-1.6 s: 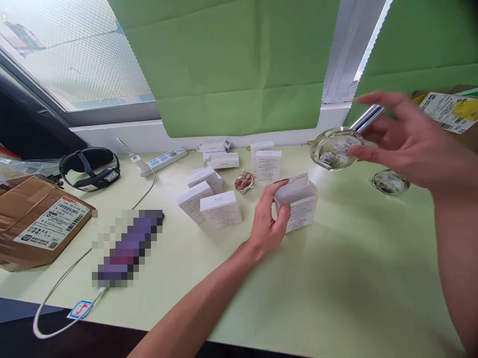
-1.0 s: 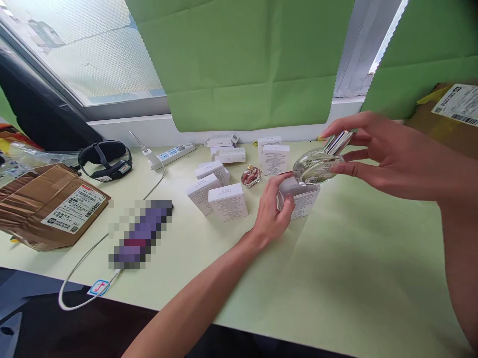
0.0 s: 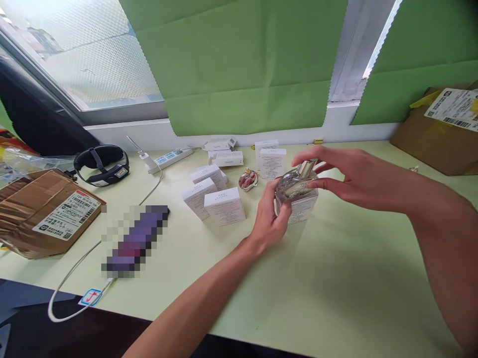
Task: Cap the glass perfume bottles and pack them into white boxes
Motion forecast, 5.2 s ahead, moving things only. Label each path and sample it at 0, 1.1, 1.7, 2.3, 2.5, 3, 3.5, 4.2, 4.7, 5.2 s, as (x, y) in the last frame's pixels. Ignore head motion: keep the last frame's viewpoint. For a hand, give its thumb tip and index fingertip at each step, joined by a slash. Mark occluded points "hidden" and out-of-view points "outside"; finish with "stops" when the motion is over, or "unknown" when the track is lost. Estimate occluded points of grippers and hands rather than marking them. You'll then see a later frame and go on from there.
round glass perfume bottle with silver cap: (294, 186) (293, 192) (296, 195) (296, 196) (297, 196) (296, 194) (297, 195) hidden hidden hidden
left hand: (288, 201)/(288, 181) (299, 202)/(294, 187) (291, 197)/(292, 184) (280, 191)/(289, 181) (283, 191)/(288, 180) (288, 193)/(289, 180) (286, 197)/(290, 193) (286, 197)/(276, 192) (286, 197)/(275, 190) (281, 200)/(293, 193)
right hand: (307, 183)/(289, 167) (300, 190)/(291, 190) (309, 187)/(298, 191) (312, 198)/(308, 198) (311, 199)/(304, 198) (301, 184)/(315, 192) (308, 195)/(311, 195) (306, 183)/(303, 192) (307, 188)/(297, 190) (307, 198)/(297, 193)

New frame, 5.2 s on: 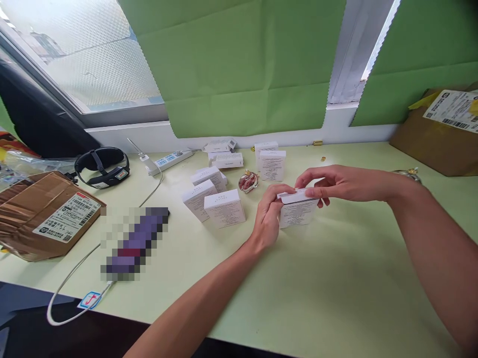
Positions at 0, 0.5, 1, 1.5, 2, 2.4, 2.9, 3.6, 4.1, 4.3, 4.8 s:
white perfume box with printed text: (297, 210) (297, 209) (298, 210) (298, 210) (298, 209) (297, 207) (298, 207) (298, 208) (297, 207) (297, 207) (316, 167)
left hand: (282, 202)/(294, 195) (290, 198)/(303, 195) (288, 200)/(303, 199) (288, 203)/(295, 190) (288, 201)/(293, 191) (286, 199)/(290, 195) (288, 200)/(293, 195) (289, 200)/(293, 195) (284, 199)/(290, 194) (283, 200)/(287, 193) (291, 207)/(289, 191)
right hand: (308, 200)/(297, 195) (308, 199)/(297, 194) (307, 197)/(297, 194) (308, 198)/(294, 196) (305, 202)/(289, 196) (305, 199)/(290, 193) (302, 201)/(288, 200) (310, 201)/(294, 195) (309, 211)/(302, 200) (306, 212)/(303, 209) (318, 166)/(322, 160)

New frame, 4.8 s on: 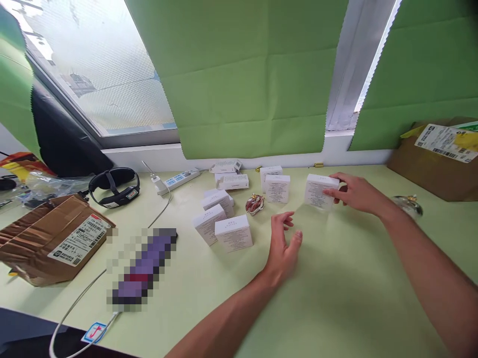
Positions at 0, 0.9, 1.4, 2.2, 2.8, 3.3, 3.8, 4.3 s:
white perfume box with printed text: (320, 192) (303, 181) stops
white perfume box with red flower picture: (233, 182) (237, 180) (295, 189) (310, 236) (318, 222) (335, 227) (327, 226) (333, 217)
left hand: (299, 233)/(296, 215) (237, 192)/(236, 173) (284, 199)/(283, 185) (284, 209)/(314, 232) (306, 228)/(301, 221) (293, 234)/(300, 232) (298, 246)/(307, 228) (308, 248)/(299, 222)
right hand: (322, 190)/(325, 184) (334, 214)/(332, 209) (340, 230)/(334, 201) (339, 231)/(323, 226) (329, 216)/(328, 214) (339, 228)/(327, 215) (331, 242)/(328, 207) (331, 229)/(336, 205)

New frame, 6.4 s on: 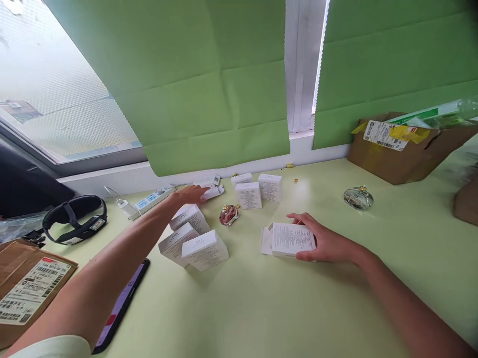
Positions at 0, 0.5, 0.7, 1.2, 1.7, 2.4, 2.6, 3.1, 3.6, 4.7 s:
folded white cardboard box liner: (209, 193) (209, 144) (262, 177) (291, 205) (285, 195) (287, 196) (286, 197) (291, 197) stops
left hand: (206, 202)/(208, 189) (199, 156)/(198, 148) (244, 186)/(245, 178) (289, 216)/(285, 197) (269, 197)/(281, 181) (293, 224)/(278, 171) (294, 227)/(278, 167) (293, 239)/(292, 176) (293, 239)/(292, 180) (290, 237)/(290, 177)
right hand: (298, 256)/(288, 220) (303, 218)/(297, 200) (306, 200)/(288, 176) (300, 226)/(278, 185) (302, 222)/(278, 182) (292, 216)/(274, 185) (293, 215)/(276, 187) (296, 214)/(280, 190) (301, 209)/(283, 186) (300, 203)/(284, 184)

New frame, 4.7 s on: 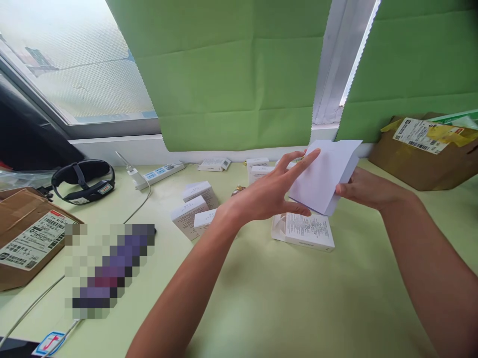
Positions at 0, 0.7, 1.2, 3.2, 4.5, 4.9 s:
white perfume box with red flower picture: (308, 230) (308, 230) (308, 230) (302, 212) (304, 212) (305, 215)
folded white cardboard box liner: (325, 176) (306, 168) (305, 201) (321, 171) (301, 170) (308, 173)
left hand: (318, 218)/(328, 153) (316, 198)/(315, 169) (295, 230)/(291, 208) (287, 193)/(290, 193) (292, 195)/(299, 193) (300, 196)/(304, 191)
right hand: (329, 185)/(307, 168) (297, 188)/(301, 150) (315, 202)/(297, 189) (325, 175)/(312, 148) (310, 166)/(302, 163) (315, 172)/(305, 168)

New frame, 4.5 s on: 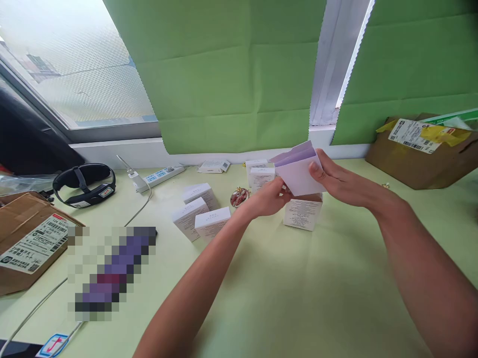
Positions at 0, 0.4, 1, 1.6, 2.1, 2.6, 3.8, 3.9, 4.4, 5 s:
folded white cardboard box liner: (299, 170) (305, 174) (306, 181) (305, 181) (305, 183) (308, 185) (312, 181) (311, 182) (309, 189) (309, 192)
left hand: (290, 195)/(297, 193) (298, 196)/(302, 191) (303, 191)/(307, 186) (303, 190)/(305, 185) (301, 192)/(300, 187) (302, 194)/(302, 188) (304, 186)/(299, 189) (304, 185)/(298, 190) (302, 185)/(292, 194) (304, 195)/(303, 187)
right hand: (307, 167)/(300, 164) (311, 172)/(302, 168) (315, 186)/(300, 177) (318, 180)/(304, 178) (321, 188)/(311, 181) (319, 172)/(313, 170) (314, 167)/(324, 176) (314, 168)/(324, 177) (312, 179)/(323, 187) (310, 192)/(321, 196)

